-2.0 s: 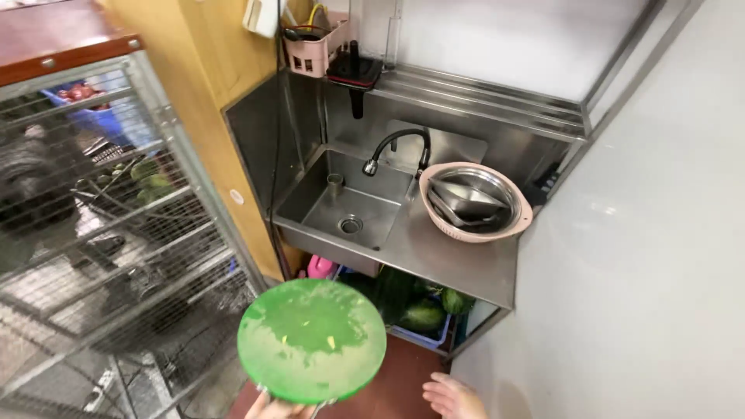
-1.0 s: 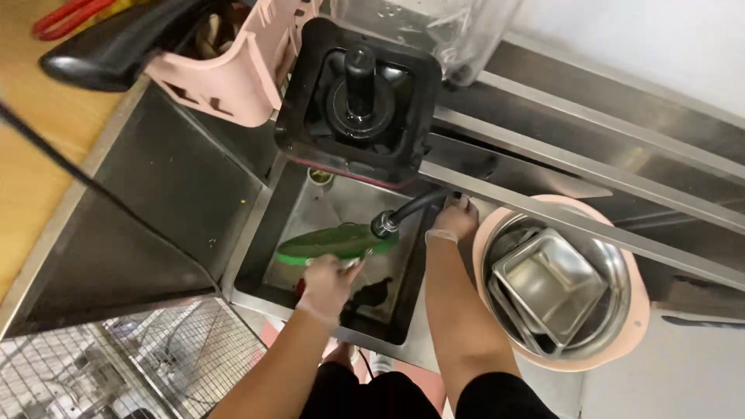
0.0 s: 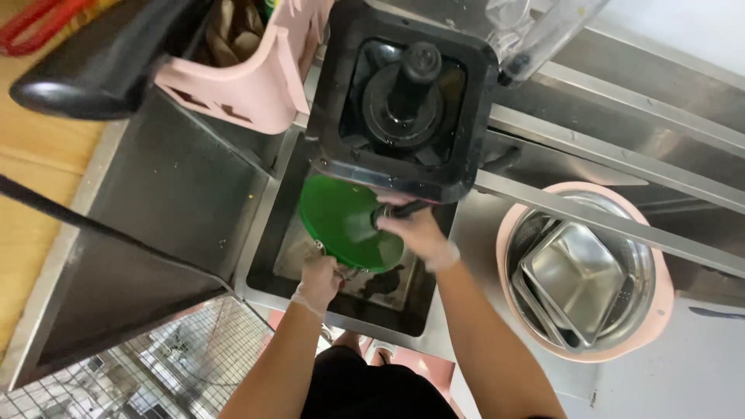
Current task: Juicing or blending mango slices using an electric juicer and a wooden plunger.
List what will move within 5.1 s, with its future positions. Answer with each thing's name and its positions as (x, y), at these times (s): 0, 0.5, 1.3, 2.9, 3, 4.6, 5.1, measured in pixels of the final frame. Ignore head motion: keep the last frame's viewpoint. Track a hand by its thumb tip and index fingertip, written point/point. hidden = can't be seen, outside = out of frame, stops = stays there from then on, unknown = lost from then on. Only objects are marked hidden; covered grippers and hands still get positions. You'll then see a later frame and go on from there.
round green cutting board: (347, 223) (370, 311) (67, 363) (436, 327) (421, 380) outside outside
black flexible faucet: (405, 209) (454, 149) (454, 149) (454, 149) (454, 149) hidden hidden
left hand: (338, 259)/(341, 244) (339, 314)/(353, 305) (152, 234)/(156, 256) (405, 303)/(414, 303) (391, 348)/(400, 350) (169, 383)/outside outside
right hand: (378, 224)/(380, 205) (379, 259)/(383, 256) (114, 328)/(98, 357) outside outside unknown

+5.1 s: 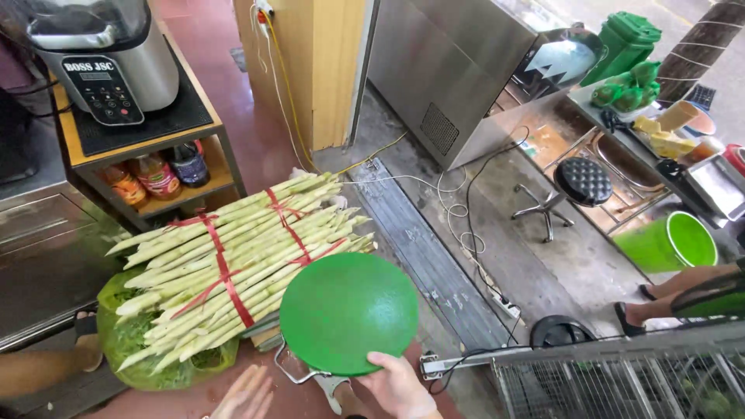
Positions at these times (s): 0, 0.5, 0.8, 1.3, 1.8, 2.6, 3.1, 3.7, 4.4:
round green cutting board: (349, 312) (318, 247) (313, 243) (342, 193) stops
left hand: (248, 382)/(257, 359) (244, 395)/(251, 376) (255, 384)/(257, 366) (196, 412)/(202, 381) (26, 389)/(51, 351) (20, 267)/(31, 258) (15, 247)/(32, 241) outside outside
right hand: (375, 351)/(364, 327) (328, 265)/(324, 265) (325, 269)/(329, 280) (257, 287)/(257, 297) (111, 346)/(94, 364) (39, 225)/(45, 231) (72, 175)/(76, 166) outside outside

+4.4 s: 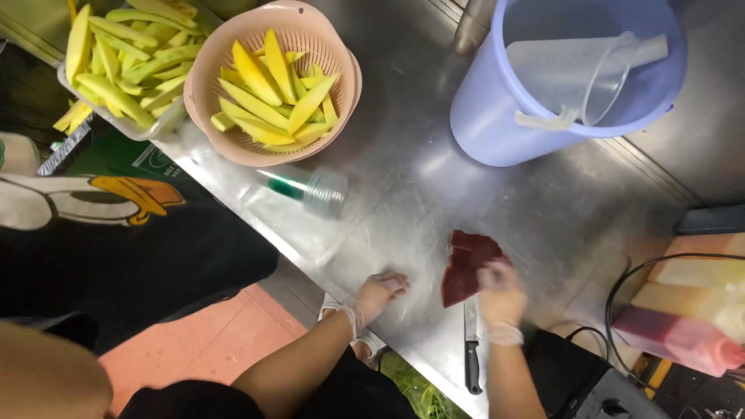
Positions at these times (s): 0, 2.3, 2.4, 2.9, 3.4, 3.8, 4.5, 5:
dark red cloth: (470, 265) hidden hidden hidden hidden (490, 205) (234, 78) (406, 213)
pink colander of mango slices: (274, 85) (274, 85) (274, 85) (274, 85) (274, 85) (274, 85) (274, 85) (235, 27)

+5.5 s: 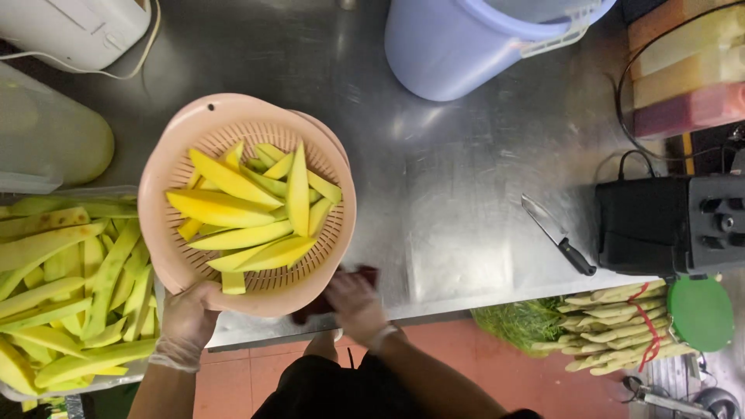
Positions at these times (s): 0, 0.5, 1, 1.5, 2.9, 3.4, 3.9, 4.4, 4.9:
dark red cloth: (338, 293) (412, 246) stops
pink colander of mango slices: (248, 206) (378, 210) (366, 198) outside stops
translucent pitcher with juice: (49, 130) (49, 130) (49, 130) outside (186, 96) (172, 67) stops
white electric juicer: (76, 29) (76, 29) (76, 29) (76, 29) outside outside outside outside (11, 81)
white power cord: (82, 70) (82, 70) (82, 70) (82, 70) (82, 70) (82, 70) outside outside outside
tan plunger with white cap: (39, 37) (39, 37) (39, 37) (39, 37) hidden hidden outside outside outside
left hand: (220, 285)/(226, 278) (348, 241)/(347, 237) (135, 199)/(137, 195) (9, 137)/(16, 143) outside outside outside outside outside
right hand: (338, 309)/(325, 281) (462, 231)/(457, 214) (439, 205)/(436, 200) (353, 251)/(348, 244) (274, 176)/(285, 169) (235, 264)/(241, 262) outside (44, 49)/(45, 45) (67, 164)/(85, 148)

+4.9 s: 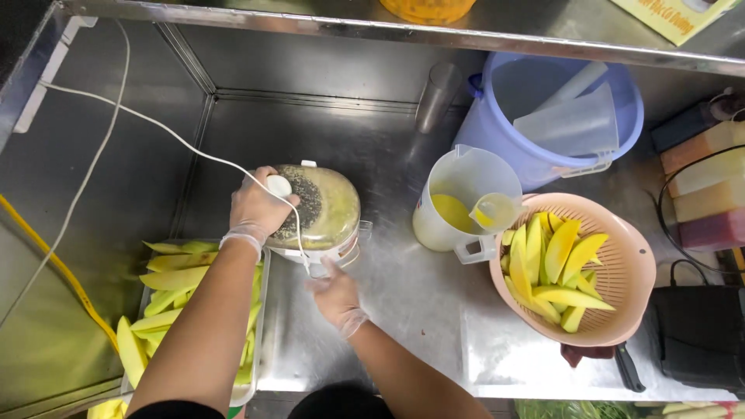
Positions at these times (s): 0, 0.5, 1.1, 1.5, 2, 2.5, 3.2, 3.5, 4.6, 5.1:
white electric juicer: (314, 215) (324, 263) (350, 298) (381, 303) (402, 324) (371, 311) (361, 348) stops
white power cord: (198, 151) (219, 182) (251, 147) (223, 182) (214, 203) stops
tan plunger with white cap: (277, 186) (299, 232) (313, 278) (353, 287) (386, 305) (485, 307) (424, 346) (441, 374) (441, 374) (447, 381)
green-yellow mango slice: hidden hidden hidden hidden hidden hidden hidden (191, 382) (352, 356) hidden
left hand: (295, 198)/(274, 173) (310, 246)/(302, 202) (325, 297)/(317, 241) (370, 303)/(340, 256) (339, 294)/(335, 282) (344, 355)/(354, 352) (307, 376)/(305, 375) (211, 371)/(202, 364) (352, 365)/(344, 339) (361, 362)/(359, 366)
right hand: (310, 273)/(322, 260) (382, 252)/(383, 253) (384, 194)/(383, 195) (360, 214)/(363, 202) (409, 317)/(416, 281) (495, 318)/(500, 290) (448, 355)/(442, 348) (412, 353)/(405, 348) (497, 387)/(491, 380) (452, 397)/(462, 364)

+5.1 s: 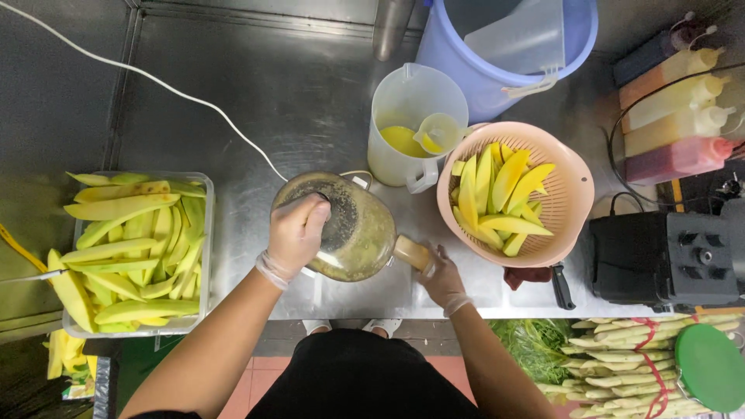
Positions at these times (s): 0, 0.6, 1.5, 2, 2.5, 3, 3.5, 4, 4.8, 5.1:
tan plunger with white cap: (414, 254) (449, 254) (275, 201) (246, 208) (244, 212) (248, 203) (291, 166) (293, 183) (252, 204) (234, 210)
green-yellow mango slice: hidden hidden hidden hidden (106, 233) (113, 214) (277, 195) hidden hidden hidden
left hand: (327, 207)/(326, 212) (329, 209)/(332, 192) (239, 213)/(243, 195) (181, 262)/(183, 253) (122, 242)/(127, 241) (140, 215)/(128, 202) (285, 195)/(273, 189) (296, 195)/(299, 183) (291, 240)/(266, 189) (284, 234)/(267, 198)
right hand: (419, 270)/(430, 244) (441, 271)/(458, 252) (299, 209)/(304, 190) (251, 214)/(253, 191) (255, 211)/(254, 191) (252, 207)/(253, 188) (308, 164)/(308, 145) (308, 170)/(311, 153) (255, 196)/(255, 181) (238, 205)/(235, 197)

